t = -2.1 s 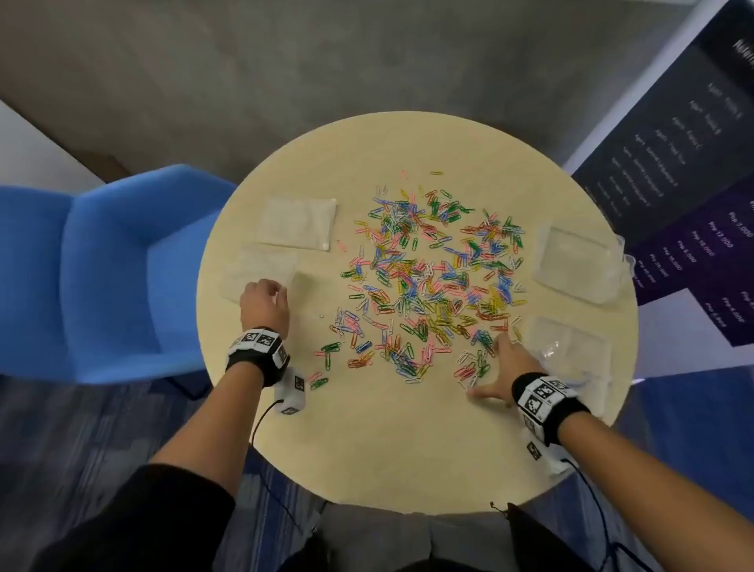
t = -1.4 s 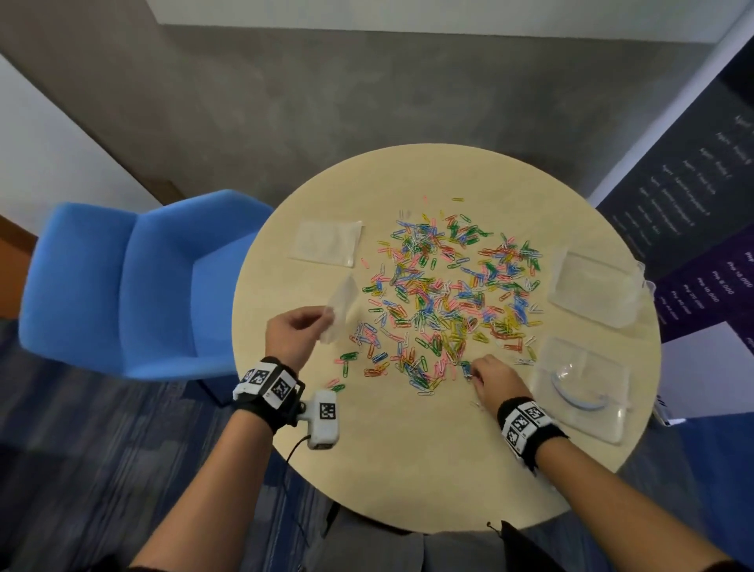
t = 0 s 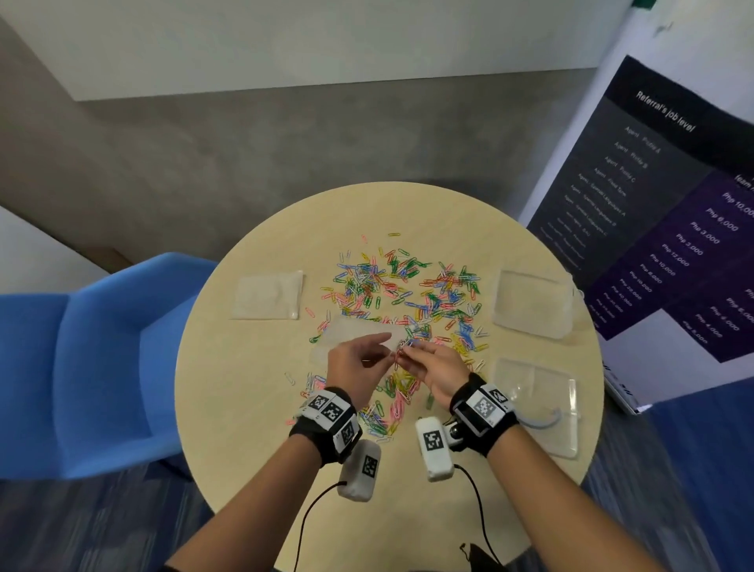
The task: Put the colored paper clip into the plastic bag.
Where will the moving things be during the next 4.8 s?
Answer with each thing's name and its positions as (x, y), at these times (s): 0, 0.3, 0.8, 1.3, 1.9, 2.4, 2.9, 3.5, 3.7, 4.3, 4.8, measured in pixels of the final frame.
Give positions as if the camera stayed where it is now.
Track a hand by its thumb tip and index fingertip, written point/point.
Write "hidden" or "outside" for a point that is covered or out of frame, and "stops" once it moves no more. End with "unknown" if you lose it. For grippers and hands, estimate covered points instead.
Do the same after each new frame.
small translucent plastic bag: (349, 336) (353, 341) (377, 369) (261, 324) (258, 379) (307, 373) (311, 366) (307, 391) (251, 364) (206, 403) (246, 377)
bunch of colored paper clips: hidden hidden hidden hidden hidden (357, 383) (337, 382) hidden hidden hidden hidden
left hand: (395, 356)/(390, 335) (399, 367)/(403, 348) (378, 351)/(383, 342) (241, 325)/(242, 320) (255, 382)/(255, 380) (313, 384)/(313, 381) (323, 381)/(325, 377) (298, 370)/(298, 370) (233, 357)/(234, 359) (194, 397)/(196, 396) (240, 377)/(242, 376)
right hand: (406, 348)/(401, 345) (405, 351)/(394, 341) (383, 356)/(384, 361) (396, 448)/(426, 387) (358, 409)/(361, 398) (353, 376)/(352, 367) (334, 368)/(331, 369) (309, 371)/(304, 367) (307, 395)/(303, 400) (294, 413)/(283, 387) (342, 397)/(339, 396)

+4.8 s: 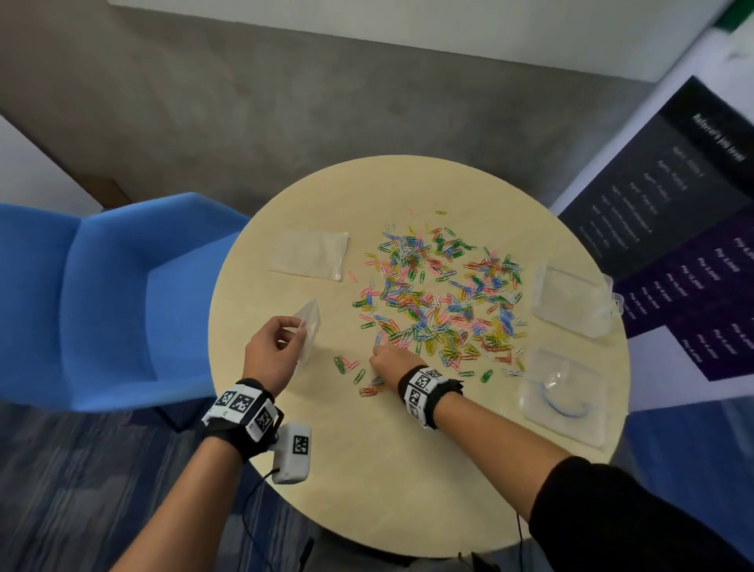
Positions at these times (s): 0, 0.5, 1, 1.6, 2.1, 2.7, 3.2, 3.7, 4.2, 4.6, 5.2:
small translucent plastic bag: (306, 329) (334, 329) (323, 333) (319, 327) (304, 323) (325, 327) (348, 328) (380, 328) (382, 333) (376, 326) (376, 338)
bunch of colored paper clips: hidden (358, 329) (338, 341) hidden hidden hidden hidden hidden hidden hidden hidden
bunch of colored paper clips: hidden hidden hidden hidden hidden hidden (427, 341) (390, 342) (382, 348) (380, 344) hidden
left hand: (301, 328)/(302, 328) (341, 338)/(342, 336) (332, 343)/(341, 334) (318, 335)/(327, 325) (289, 327)/(297, 317) (315, 335)/(322, 324) (349, 330)/(356, 322) (381, 326)/(387, 321) (380, 339)/(385, 338) (382, 337)/(382, 336) (368, 328)/(371, 327)
right hand: (387, 364)/(381, 362) (363, 325)/(359, 319) (340, 338)/(339, 329) (336, 334)/(334, 322) (343, 397)/(329, 366) (417, 397)/(402, 384) (434, 343)/(431, 339) (393, 327)/(391, 322) (386, 340)/(382, 332) (390, 340)/(384, 329) (381, 325)/(380, 333)

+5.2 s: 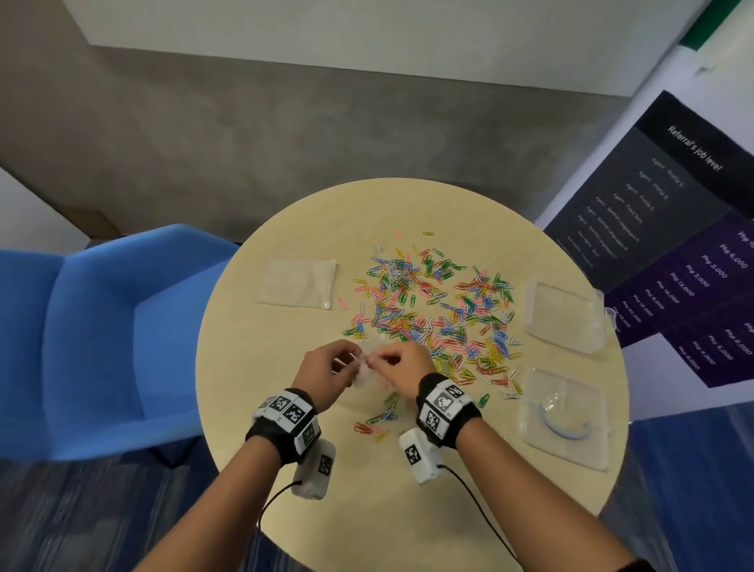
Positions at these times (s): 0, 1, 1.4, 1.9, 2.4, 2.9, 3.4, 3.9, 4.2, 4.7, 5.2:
small translucent plastic bag: (366, 372) (350, 367) (367, 366) (387, 374) (397, 375) (380, 370) (357, 375) (339, 371) (354, 374) (366, 378) (407, 378)
bunch of colored paper clips: hidden hidden (428, 369) (392, 375) (381, 373) (370, 372) (360, 370) hidden hidden hidden hidden
left hand: (358, 361)/(361, 360) (347, 371)/(345, 373) (354, 362)/(363, 358) (388, 378)/(396, 365) (383, 381)/(398, 369) (373, 368)/(385, 351) (338, 366)/(348, 355) (320, 362)/(329, 354) (348, 372)/(354, 367) (366, 369)/(365, 375) (410, 385)/(409, 377)
right hand: (371, 358)/(370, 366) (424, 410)/(408, 404) (430, 369)/(430, 360) (394, 371)/(390, 369) (395, 388)/(388, 378) (390, 371)/(384, 373) (370, 376)/(371, 376) (393, 452)/(373, 418) (430, 433)/(420, 397) (429, 452)/(422, 440) (441, 371)/(435, 371)

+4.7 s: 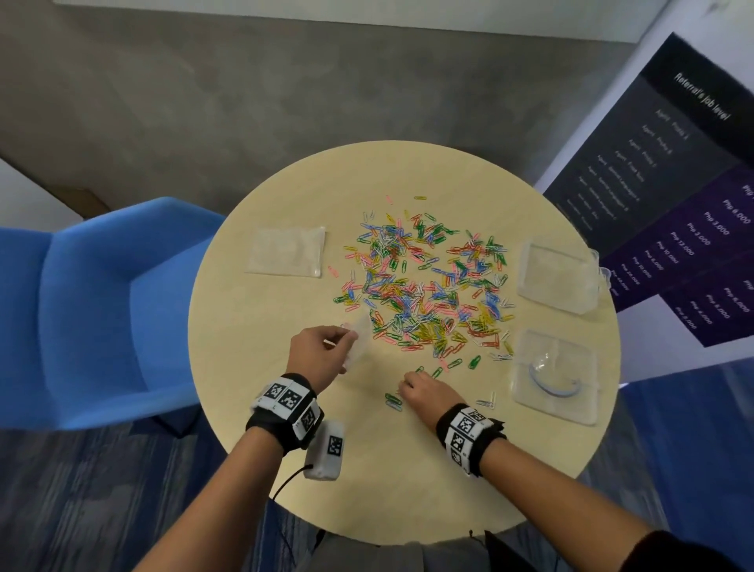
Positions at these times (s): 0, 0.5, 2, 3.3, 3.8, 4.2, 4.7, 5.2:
small translucent plastic bag: (355, 341) (396, 341) (338, 353) (418, 331) (411, 327) (390, 330) (362, 324) (365, 329)
left hand: (354, 332)/(353, 339) (399, 347)/(398, 339) (327, 329)/(327, 334) (415, 314)/(412, 317) (412, 331)/(416, 332) (380, 312)/(384, 314) (352, 301)/(352, 305) (360, 309)/(359, 314)
right hand: (421, 412)/(413, 401) (429, 332)/(424, 332) (417, 376)/(458, 327) (435, 317)/(431, 313) (419, 331)/(407, 330) (436, 316)/(442, 310) (399, 376)/(436, 332) (408, 349)/(408, 350)

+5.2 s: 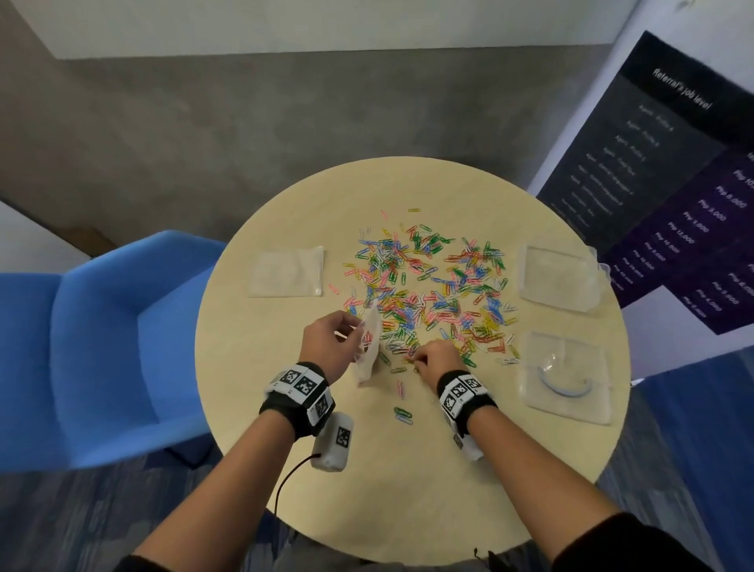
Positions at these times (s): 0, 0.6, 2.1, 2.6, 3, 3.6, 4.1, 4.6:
small translucent plastic bag: (368, 343) (389, 342) (307, 363) (341, 352) (369, 347) (392, 361) (350, 356) (346, 362)
bunch of colored paper clips: (411, 357) (398, 336) hidden hidden hidden hidden hidden hidden
left hand: (361, 324)/(361, 329) (392, 329)/(394, 329) (288, 347)/(290, 347) (334, 346)/(335, 347) (364, 343)/(365, 344) (385, 347)/(385, 348) (342, 335)/(345, 335) (335, 345)/(339, 344)
right hand: (413, 360)/(413, 362) (397, 326)/(397, 324) (372, 417)/(355, 369) (410, 378)/(404, 375) (433, 326)/(432, 326) (391, 352)/(386, 353) (415, 465)/(388, 436) (408, 352)/(392, 329)

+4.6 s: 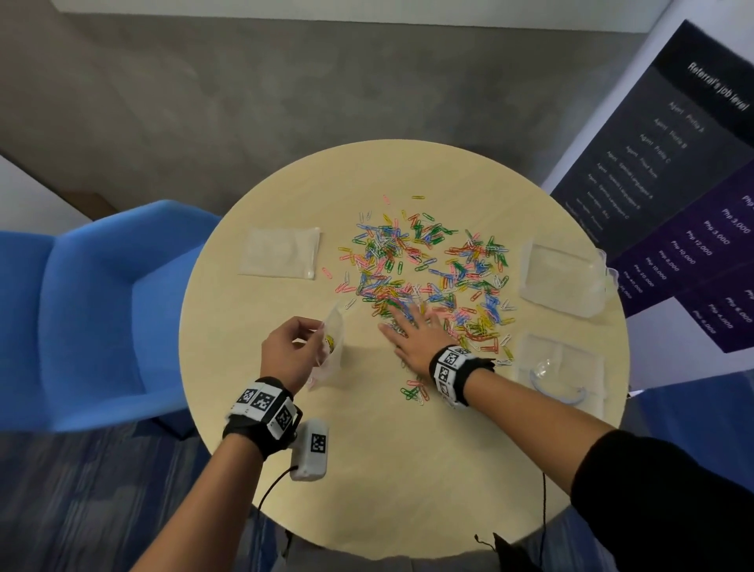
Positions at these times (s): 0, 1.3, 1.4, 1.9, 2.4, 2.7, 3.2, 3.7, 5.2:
small translucent plastic bag: (329, 349) (389, 350) (394, 351) (392, 349) (363, 334) (356, 339) (357, 340) (380, 334) (376, 339)
bunch of colored paper clips: hidden (391, 342) (396, 340) (391, 328) (364, 331) (359, 333) (359, 337) hidden hidden
bunch of colored paper clips: hidden hidden hidden hidden hidden hidden (413, 338) (407, 316) hidden
left hand: (319, 331)/(323, 331) (381, 327)/(381, 328) (387, 331)/(386, 332) (387, 323)/(388, 323) (350, 317)/(356, 316) (344, 321)/(349, 320) (343, 324)/(349, 323) (373, 323)/(376, 322) (374, 318)/(380, 327)
right hand: (397, 344)/(383, 319) (386, 330)/(383, 325) (392, 325)/(387, 327) (399, 327)/(389, 326) (420, 419)/(438, 373) (405, 358)/(441, 313) (417, 338)/(417, 336) (414, 311)/(409, 306) (456, 326)/(457, 320)

